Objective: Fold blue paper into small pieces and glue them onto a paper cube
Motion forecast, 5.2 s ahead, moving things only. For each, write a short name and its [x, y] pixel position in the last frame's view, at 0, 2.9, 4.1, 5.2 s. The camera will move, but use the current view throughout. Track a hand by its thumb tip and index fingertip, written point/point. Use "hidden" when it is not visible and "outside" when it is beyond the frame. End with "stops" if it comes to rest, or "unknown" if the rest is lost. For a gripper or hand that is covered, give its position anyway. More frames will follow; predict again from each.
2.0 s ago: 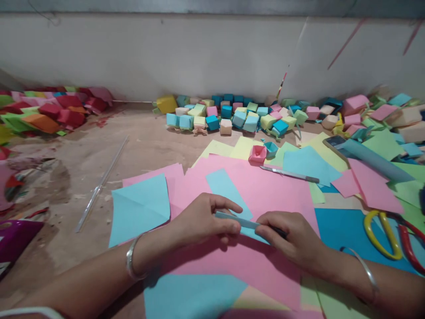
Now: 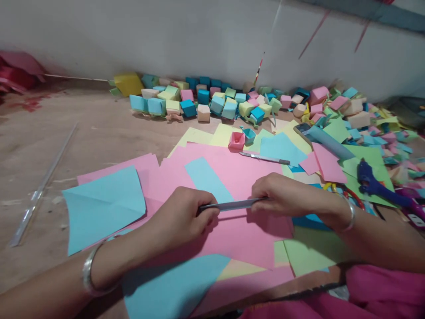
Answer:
folded light blue paper strip: [229, 206] [215, 180] [218, 190] [210, 172]
left hand: [215, 211]/[216, 224] [209, 185]/[215, 189] [209, 194]/[211, 198] [189, 170]/[189, 174]
right hand: [253, 206]/[259, 211] [231, 193]/[232, 183] [231, 184]/[232, 189] [232, 175]/[231, 180]

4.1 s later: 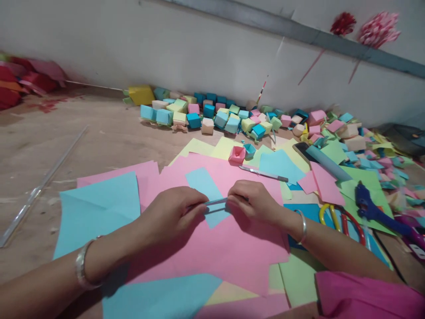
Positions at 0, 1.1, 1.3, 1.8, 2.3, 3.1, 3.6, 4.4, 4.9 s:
folded light blue paper strip: [216, 203] [210, 185] [207, 179] [193, 186] [200, 194] [211, 191] [194, 186] [198, 185] [205, 181]
left hand: [206, 207]/[209, 211] [190, 181]/[189, 184] [181, 165]/[180, 170] [202, 177]/[203, 185] [210, 189]/[207, 205] [219, 218]/[215, 207] [216, 221]/[213, 214] [217, 218]/[217, 216] [216, 219]/[212, 216]
right hand: [230, 198]/[230, 203] [232, 189]/[230, 194] [233, 186]/[233, 194] [222, 205]/[220, 214] [220, 208]/[215, 206] [225, 219]/[218, 221] [225, 223]/[218, 227] [217, 218]/[218, 221] [219, 215]/[220, 206]

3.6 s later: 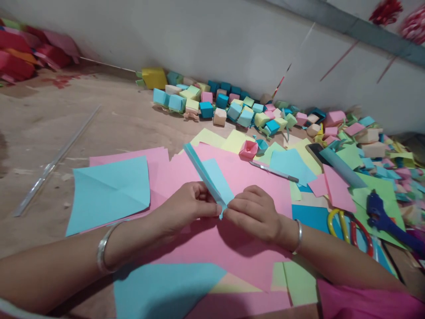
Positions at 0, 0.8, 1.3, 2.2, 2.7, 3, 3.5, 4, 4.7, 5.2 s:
folded light blue paper strip: [205, 176] [209, 175] [216, 172] [218, 169] [220, 169] [223, 169] [233, 165] [231, 167] [223, 167] [232, 172]
left hand: [226, 214]/[223, 206] [227, 211]/[226, 209] [226, 212]/[221, 208] [225, 205]/[220, 209] [228, 204]/[224, 207] [227, 201]/[224, 204] [224, 201]/[221, 200] stops
right hand: [235, 216]/[227, 220] [227, 210]/[227, 213] [228, 207]/[230, 200] [230, 203]/[229, 201] [231, 205]/[232, 207] [229, 202]/[229, 205] [231, 202]/[230, 206] [233, 202]/[227, 205] [234, 201]/[229, 205] [235, 204]/[229, 206]

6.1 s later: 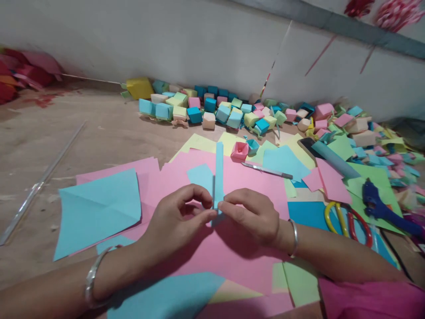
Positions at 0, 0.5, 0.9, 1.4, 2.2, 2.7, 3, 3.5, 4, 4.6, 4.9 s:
folded light blue paper strip: [219, 175] [212, 177] [231, 185] [225, 218] [213, 240] [213, 250] [214, 246] [222, 183] [214, 188] [210, 188] [220, 194]
left hand: [216, 211]/[210, 206] [219, 210]/[209, 207] [214, 208]/[211, 198] [217, 210]/[217, 211] [218, 209]/[213, 208] [220, 210]/[210, 208] [217, 204]/[203, 201] [219, 202]/[207, 204] [217, 210]/[213, 205] [215, 207]/[217, 210] [218, 208]/[220, 210]
right hand: [229, 211]/[221, 210] [225, 219]/[217, 220] [223, 216]/[220, 210] [226, 215]/[225, 210] [222, 213]/[222, 209] [226, 210]/[222, 215] [223, 215]/[216, 219] [220, 206]/[224, 204] [221, 210]/[220, 207] [224, 208]/[220, 207] [223, 209]/[220, 201]

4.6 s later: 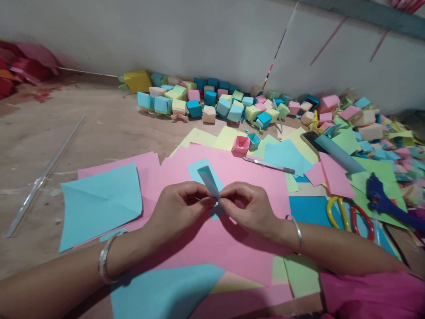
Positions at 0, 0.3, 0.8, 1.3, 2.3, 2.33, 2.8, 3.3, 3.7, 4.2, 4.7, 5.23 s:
folded light blue paper strip: [210, 183] [221, 188] [229, 218] [220, 231] [224, 197] [224, 196] [220, 190] [217, 195] [222, 214] [217, 227] [216, 218] [219, 194]
left hand: [215, 201]/[217, 204] [218, 202]/[220, 204] [221, 204]/[218, 204] [223, 204]/[217, 205] [219, 199]/[218, 200] [219, 200]/[219, 201] [221, 207]/[220, 207] [223, 209]/[218, 206] [221, 209]/[218, 207] [225, 212]/[216, 208] [217, 203]/[204, 199] [221, 202]/[209, 200]
right hand: [224, 202]/[220, 201] [223, 203]/[220, 195] [224, 202]/[223, 199] [229, 202]/[219, 204] [225, 201]/[222, 203] [224, 202]/[222, 202] [222, 205]/[221, 199] [221, 210]/[224, 204] [227, 206]/[223, 207] [223, 211]/[223, 208] [224, 209]/[214, 216] [223, 201]/[225, 200]

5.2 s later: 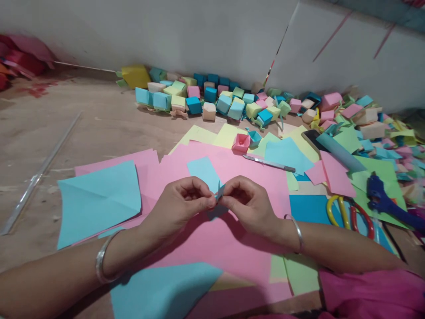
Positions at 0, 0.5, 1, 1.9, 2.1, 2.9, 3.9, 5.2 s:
folded light blue paper strip: [218, 192] [217, 194] [221, 212] [216, 214] [216, 218] [218, 198] [217, 195] [216, 205]
left hand: [220, 201]/[208, 199] [222, 204]/[215, 200] [222, 211]/[213, 208] [224, 209]/[216, 199] [224, 212]/[215, 205] [219, 202]/[216, 204] [220, 204]/[213, 202] [222, 205]/[215, 200]
right hand: [222, 200]/[225, 199] [220, 202]/[219, 199] [222, 206]/[221, 205] [221, 208]/[221, 200] [225, 205]/[223, 209] [223, 202]/[225, 203] [219, 201]/[226, 200] [224, 204]/[221, 207]

